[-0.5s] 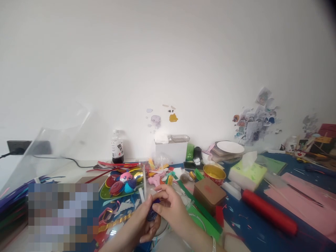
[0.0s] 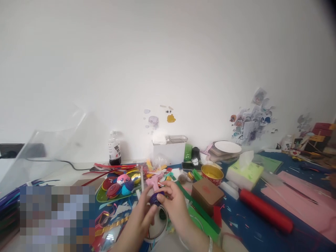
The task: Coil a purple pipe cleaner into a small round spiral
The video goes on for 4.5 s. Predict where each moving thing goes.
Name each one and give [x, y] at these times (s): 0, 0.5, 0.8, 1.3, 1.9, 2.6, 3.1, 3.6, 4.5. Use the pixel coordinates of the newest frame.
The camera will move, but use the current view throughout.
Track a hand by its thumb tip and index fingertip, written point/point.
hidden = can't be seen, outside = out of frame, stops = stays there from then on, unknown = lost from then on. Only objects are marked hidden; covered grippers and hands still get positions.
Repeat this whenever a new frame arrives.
purple coiled spiral: [155, 200] [156, 206] [156, 204] [158, 205] [156, 205] [156, 206] [157, 207] [155, 206] [154, 210]
left hand: [155, 199]/[155, 187] [158, 206]/[160, 199] [163, 205]/[162, 199] [162, 206]/[162, 194] [162, 206]/[162, 199] [163, 210]/[162, 202] [161, 210]/[164, 202] [158, 210]/[162, 200] [157, 214]/[162, 202]
right hand: [157, 195]/[161, 185] [156, 196]/[161, 187] [161, 194]/[162, 182] [162, 191]/[164, 180] [164, 190]/[163, 192] [162, 192]/[160, 188] [166, 189]/[163, 180] [162, 193]/[156, 194] [162, 197]/[154, 198]

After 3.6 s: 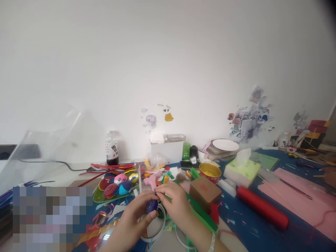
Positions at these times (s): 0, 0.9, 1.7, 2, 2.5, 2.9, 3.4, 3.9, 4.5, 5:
purple coiled spiral: [152, 206] [151, 209] [150, 209] [152, 212] [152, 213] [150, 212] [150, 212] [151, 212] [149, 207] [148, 207]
left hand: [155, 210]/[159, 199] [154, 213]/[159, 202] [152, 215]/[159, 201] [151, 218]/[160, 203] [151, 220]/[161, 208] [150, 218]/[162, 202] [150, 217]/[162, 200] [151, 218]/[161, 205] [151, 213]/[157, 201] [151, 213]/[156, 200]
right hand: [159, 192]/[153, 194] [159, 196]/[152, 198] [161, 196]/[153, 195] [159, 199]/[155, 199] [161, 198]/[157, 199] [163, 195]/[160, 200] [159, 199]/[161, 205] [161, 197]/[163, 206] [173, 186]/[164, 181] [165, 191]/[157, 189]

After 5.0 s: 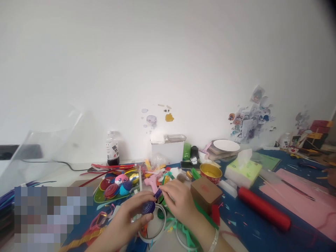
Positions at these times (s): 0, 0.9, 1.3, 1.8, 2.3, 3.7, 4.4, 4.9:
purple coiled spiral: [149, 207] [149, 207] [151, 207] [151, 205] [149, 204] [146, 199] [152, 199] [152, 200]
left hand: [151, 213]/[156, 200] [152, 213]/[156, 201] [153, 212]/[158, 202] [153, 209]/[154, 198] [151, 207]/[147, 193] [150, 195]/[149, 189] [155, 197]/[152, 196] [155, 197]/[153, 196]
right hand: [165, 191]/[157, 190] [160, 192]/[156, 192] [159, 191]/[160, 192] [157, 193]/[159, 197] [155, 198]/[154, 201] [154, 203]/[148, 187] [155, 197]/[152, 192] [155, 199]/[151, 195]

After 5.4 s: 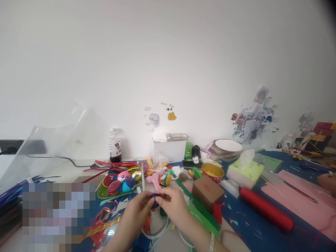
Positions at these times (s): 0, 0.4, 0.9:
purple coiled spiral: [155, 198] [154, 194] [148, 191]
left hand: [158, 198]/[158, 198] [158, 196]/[156, 195] [151, 192]/[149, 186]
right hand: [157, 198]/[151, 196] [158, 191]/[155, 186] [166, 212]/[158, 205]

